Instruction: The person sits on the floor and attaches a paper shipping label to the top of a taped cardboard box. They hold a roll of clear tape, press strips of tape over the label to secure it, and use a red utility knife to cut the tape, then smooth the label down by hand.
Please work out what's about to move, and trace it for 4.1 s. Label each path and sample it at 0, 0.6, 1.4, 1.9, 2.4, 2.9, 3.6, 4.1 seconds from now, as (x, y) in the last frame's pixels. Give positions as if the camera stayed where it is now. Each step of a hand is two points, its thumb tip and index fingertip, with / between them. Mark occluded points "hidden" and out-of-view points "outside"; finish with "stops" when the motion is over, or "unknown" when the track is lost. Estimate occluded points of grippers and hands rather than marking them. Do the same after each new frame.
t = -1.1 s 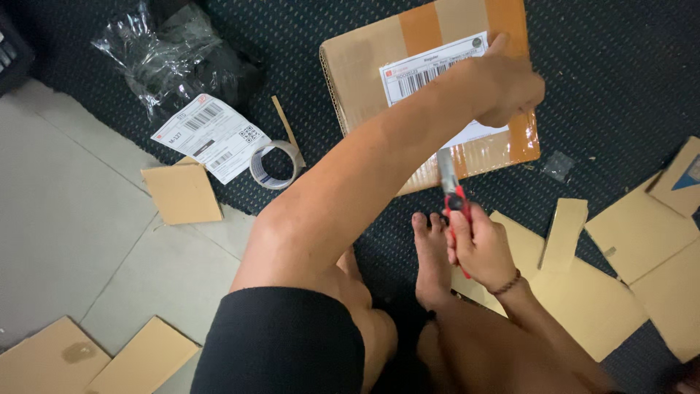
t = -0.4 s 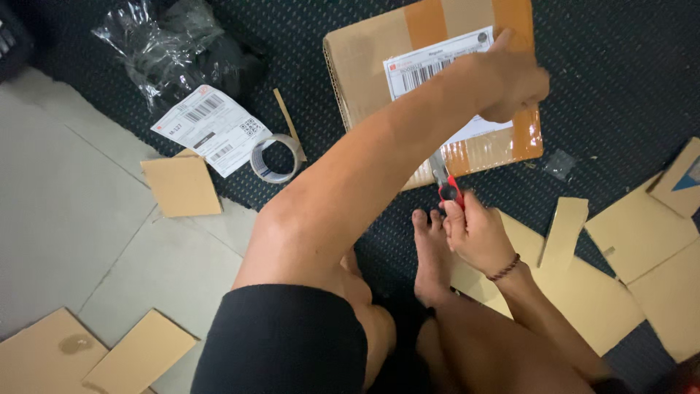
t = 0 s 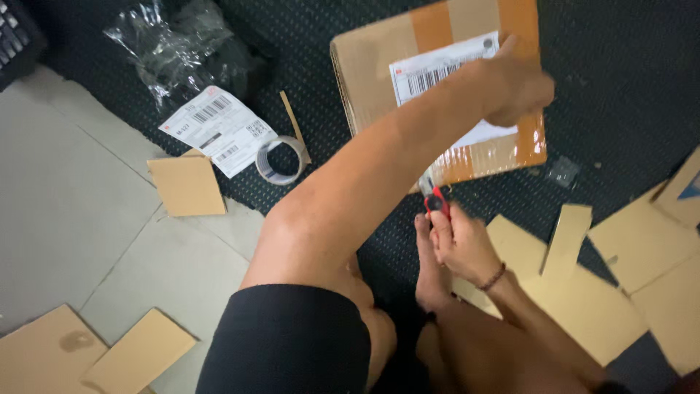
white shipping label with clear tape: (448, 77) (448, 77) (448, 77) (441, 72) (425, 32) outside (448, 67) outside
red utility knife: (435, 201) (405, 227) (528, 218) stops
left hand: (507, 112)/(526, 117) (507, 113)/(518, 114) (394, 140)/(401, 128) (421, 158)/(370, 90) (426, 158)/(376, 92) (430, 156)/(378, 89) (427, 158)/(374, 89) (444, 153)/(429, 89)
right hand: (433, 215)/(433, 221) (402, 230)/(390, 223) (514, 200)/(532, 165) (436, 114)/(431, 112) (446, 38)/(455, 37) outside (466, 106)/(460, 107) outside

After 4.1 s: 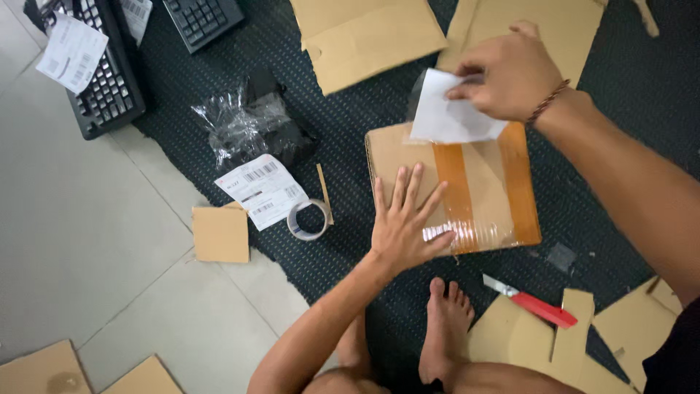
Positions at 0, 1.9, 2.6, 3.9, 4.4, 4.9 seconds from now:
taped cardboard box: (454, 186) (453, 184) (474, 216) (483, 216) (464, 175) (464, 175)
white shipping label with clear tape: (456, 109) (456, 42) (504, 297) hidden (407, 157) (329, 191)
left hand: (453, 236)/(442, 183) (458, 242)/(448, 188) (423, 328)/(435, 296) (431, 209)/(444, 158) (367, 169)/(382, 141) (324, 203)/(321, 169)
right hand: (454, 97)/(465, 83) (445, 22)/(433, 15) (536, 367)/(519, 351) (482, 357)/(458, 350) (411, 198)/(396, 192) (348, 225)/(338, 215)

